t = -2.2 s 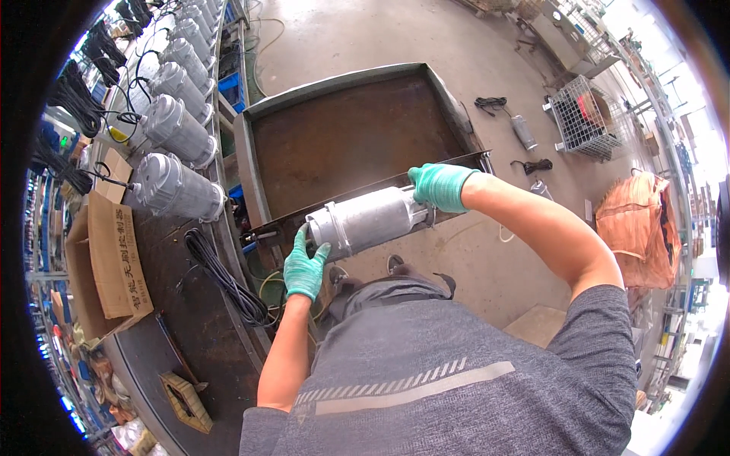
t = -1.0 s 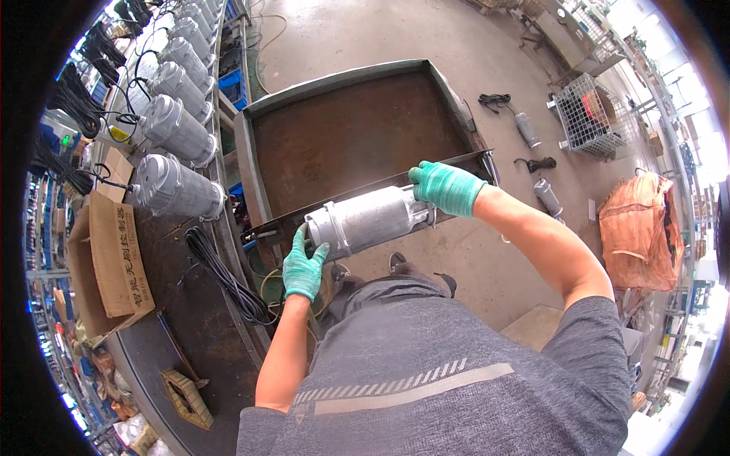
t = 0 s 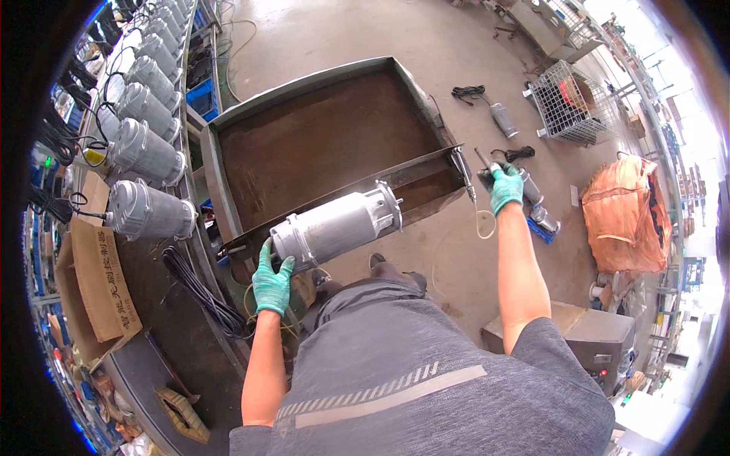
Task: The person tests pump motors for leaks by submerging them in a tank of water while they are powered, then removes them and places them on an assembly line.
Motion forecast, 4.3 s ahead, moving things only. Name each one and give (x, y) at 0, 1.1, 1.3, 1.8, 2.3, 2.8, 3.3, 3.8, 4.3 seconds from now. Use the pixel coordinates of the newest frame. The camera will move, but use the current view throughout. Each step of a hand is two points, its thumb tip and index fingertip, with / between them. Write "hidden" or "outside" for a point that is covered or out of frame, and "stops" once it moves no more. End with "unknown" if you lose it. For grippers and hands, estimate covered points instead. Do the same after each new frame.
silver pump motor: (335, 227) (336, 227) (336, 229) (330, 234) (268, 378) (269, 436) (266, 444) stops
coiled black power cable: (205, 294) (206, 287) (207, 298) (137, 446) outside outside outside outside hidden
left hand: (291, 261)/(269, 239) (222, 286)/(200, 297) (211, 295)/(205, 301) (141, 384)/(131, 392) unknown
right hand: (490, 162)/(490, 160) (403, 177)/(400, 185) (393, 177)/(393, 189) (378, 179)/(376, 188) (305, 321)/(307, 324) (296, 417)/(295, 406) (301, 423)/(300, 411) (279, 363)/(282, 362) (301, 309)/(304, 308)

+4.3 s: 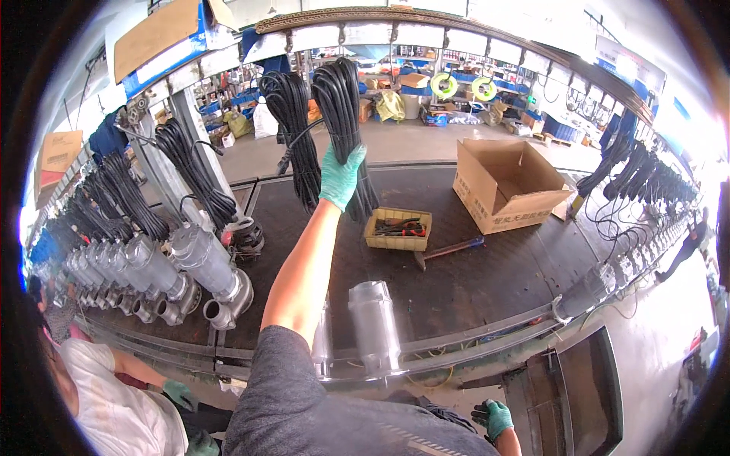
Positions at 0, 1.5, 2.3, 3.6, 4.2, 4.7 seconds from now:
coiled black power cable: (343, 135) (382, 133) (400, 161) stops
metal water tank: (568, 399) (568, 399) (568, 399) (573, 412) (577, 408) (593, 394)
left hand: (364, 148)/(357, 139) (399, 160)/(371, 154) (510, 377)/(517, 364) (568, 362)/(554, 362) (573, 356)/(560, 354) (591, 344)/(578, 342)
right hand: (488, 401)/(484, 402) (490, 407)/(485, 408) (517, 455)/(514, 455) outside (588, 447)/(578, 455) (609, 429)/(598, 438)

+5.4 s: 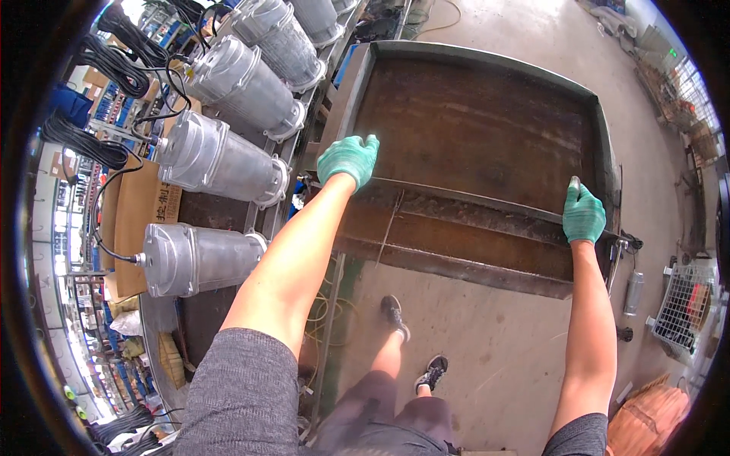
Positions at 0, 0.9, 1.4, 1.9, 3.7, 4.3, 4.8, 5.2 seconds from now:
silver pump motor: (201, 259) (201, 259) (201, 259) hidden (388, 216) (422, 209) (443, 210) (453, 210)
metal water tank: (473, 162) (488, 157) (492, 158) (491, 157) (481, 137) stops
left hand: (373, 136)/(358, 148) (367, 125)/(354, 133) (359, 126)/(346, 136) (377, 121)/(362, 133) (197, 182)/(228, 225) (276, 166)/(303, 189) (107, 165)/(108, 172) (120, 129)/(110, 140)
right hand: (574, 177)/(574, 191) (567, 162)/(562, 182) (562, 166)/(559, 188) (582, 167)/(580, 184) (465, 202)/(472, 213) (504, 191)/(490, 187) (513, 184)/(500, 189) (517, 183)/(499, 188)

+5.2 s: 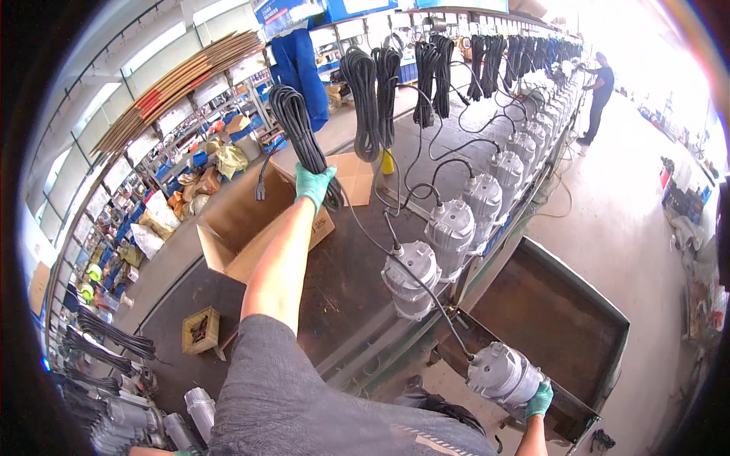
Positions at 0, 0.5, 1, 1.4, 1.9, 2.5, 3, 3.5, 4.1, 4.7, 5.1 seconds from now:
silver pump motor: (506, 377) (506, 379) (493, 380) (498, 376) (507, 380) (494, 374) (486, 369) (490, 372) (501, 379) stops
coiled black power cable: (306, 146) (289, 192) (346, 311) stops
small dark hand tool: hidden hidden hidden hidden hidden hidden hidden (569, 422) (551, 405) hidden hidden
left hand: (332, 167)/(312, 162) (297, 214)/(295, 203) (413, 334)/(415, 315) (461, 343)/(447, 345) (465, 345)/(457, 345) (477, 363)/(482, 337) (474, 359)/(485, 336) (474, 359)/(486, 335) (478, 364)/(486, 340) stops
right hand: (548, 376)/(536, 374) (547, 377)/(538, 374) (544, 378)/(535, 377) (550, 385)/(544, 386) (558, 389)/(555, 397) (561, 419)/(560, 423) (568, 443)/(576, 441) (570, 426)/(577, 418) (548, 413)/(552, 404) (551, 414)/(555, 408) (551, 409)/(554, 413)

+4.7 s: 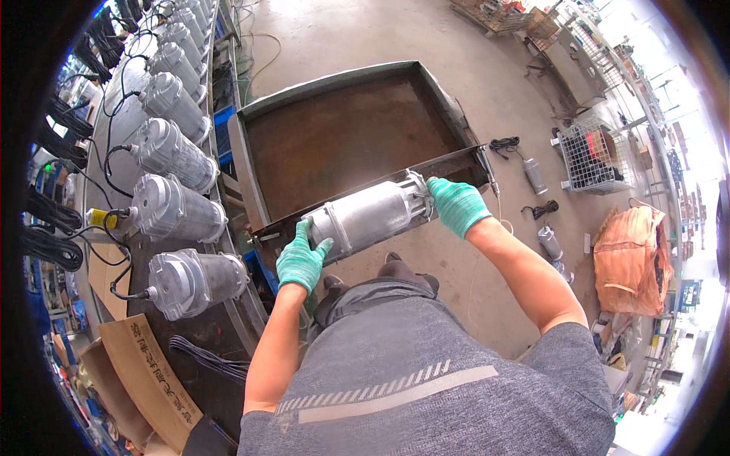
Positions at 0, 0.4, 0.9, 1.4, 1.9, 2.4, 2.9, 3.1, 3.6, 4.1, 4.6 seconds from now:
silver pump motor: (367, 217) (365, 217) (367, 216) (367, 216) (363, 219) stops
left hand: (328, 244)/(307, 221) (331, 244)/(309, 223) (331, 244)/(308, 221) (329, 243)/(307, 221) (323, 244)/(303, 220) (317, 243)/(297, 218) (313, 245)/(295, 221) (309, 245)/(295, 221) stops
right hand: (437, 198)/(434, 189) (432, 194)/(438, 192) (428, 194)/(439, 194) (426, 192)/(435, 188) (428, 201)/(422, 193) (409, 192)/(409, 188) (401, 200)/(403, 187) (408, 213)/(406, 196) (407, 187)/(416, 190) (401, 189)/(393, 184) (418, 214)/(412, 199)

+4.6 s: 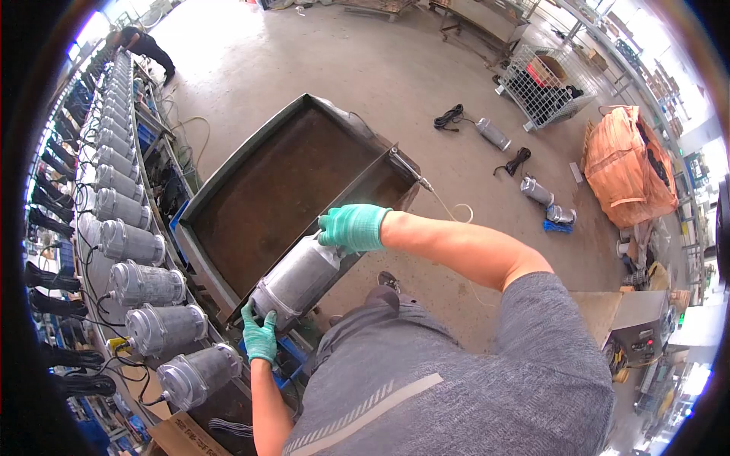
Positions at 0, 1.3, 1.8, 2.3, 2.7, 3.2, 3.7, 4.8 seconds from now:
small dark hand tool: hidden hidden hidden (351, 221) (337, 232) hidden hidden hidden
right hand: (341, 255)/(330, 243) (328, 231)/(332, 214) (396, 167)/(410, 151) (347, 219)/(347, 206) (335, 237)/(334, 227) (340, 239)/(338, 227) (344, 239)/(344, 230) (398, 154)/(402, 152)

